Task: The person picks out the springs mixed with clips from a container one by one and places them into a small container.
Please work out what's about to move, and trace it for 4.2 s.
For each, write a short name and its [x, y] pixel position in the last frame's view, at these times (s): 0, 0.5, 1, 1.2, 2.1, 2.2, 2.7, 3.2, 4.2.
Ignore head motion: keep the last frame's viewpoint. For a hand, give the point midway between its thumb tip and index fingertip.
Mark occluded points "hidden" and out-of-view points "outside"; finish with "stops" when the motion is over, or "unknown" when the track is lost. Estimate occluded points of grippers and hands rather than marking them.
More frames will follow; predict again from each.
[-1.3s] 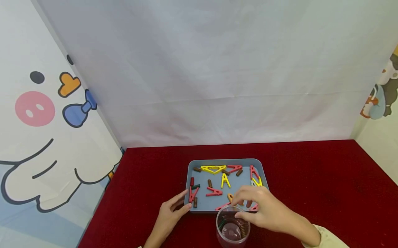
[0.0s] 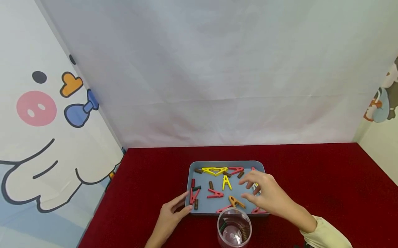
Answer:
right hand: [235, 186] [236, 182] [236, 178] [235, 177] [234, 172] [234, 171] [234, 170] [234, 172] [236, 173]

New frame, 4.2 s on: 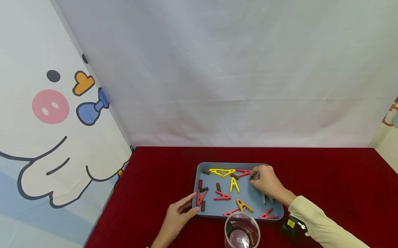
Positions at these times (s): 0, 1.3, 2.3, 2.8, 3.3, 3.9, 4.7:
brown spring: [252, 177] [257, 182] [257, 187] [257, 190] [256, 193] [256, 195] [254, 201]
right hand: [245, 175] [250, 178] [250, 185] [249, 188] [248, 190] [249, 193] [247, 198]

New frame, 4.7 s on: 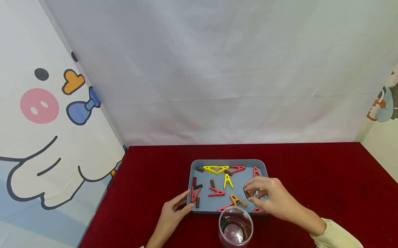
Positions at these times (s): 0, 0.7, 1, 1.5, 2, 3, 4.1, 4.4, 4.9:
brown spring: [247, 194] [245, 201] [244, 203] [243, 207] [242, 212] [240, 224] hidden hidden hidden
right hand: [241, 192] [239, 197] [237, 199] [236, 204] [236, 209] [232, 220] [235, 189] [234, 185] [233, 180]

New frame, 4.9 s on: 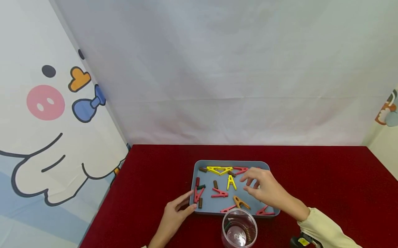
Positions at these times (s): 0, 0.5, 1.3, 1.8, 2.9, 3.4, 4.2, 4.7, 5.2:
brown spring: [232, 174] [232, 174] [232, 174] [232, 174] [236, 178] [236, 178] [237, 179] stops
right hand: [237, 182] [235, 179] [232, 174] [230, 172] [230, 176] [231, 176] [231, 176] stops

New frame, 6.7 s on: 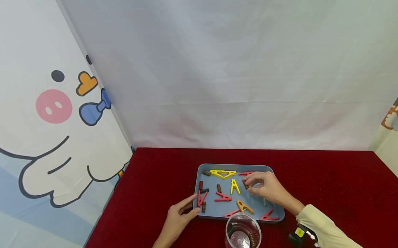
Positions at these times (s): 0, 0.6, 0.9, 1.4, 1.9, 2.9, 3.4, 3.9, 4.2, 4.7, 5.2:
brown spring: [246, 185] [246, 186] [245, 187] [245, 188] [245, 190] [247, 196] [247, 200] [247, 207] [247, 210] [247, 213] [246, 218]
right hand: [241, 184] [241, 185] [241, 186] [241, 187] [241, 189] [243, 195] [243, 199] [243, 205] [243, 208] [243, 211] [242, 217]

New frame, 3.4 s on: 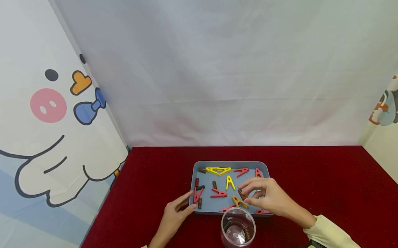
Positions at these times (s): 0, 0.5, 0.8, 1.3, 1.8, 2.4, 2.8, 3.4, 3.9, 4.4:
brown spring: [241, 195] [242, 201] [241, 204] [242, 207] [240, 212] [240, 217] hidden hidden hidden hidden
right hand: [238, 194] [238, 199] [238, 202] [238, 205] [237, 211] [236, 214] [235, 212] [232, 197] [229, 194] [227, 191]

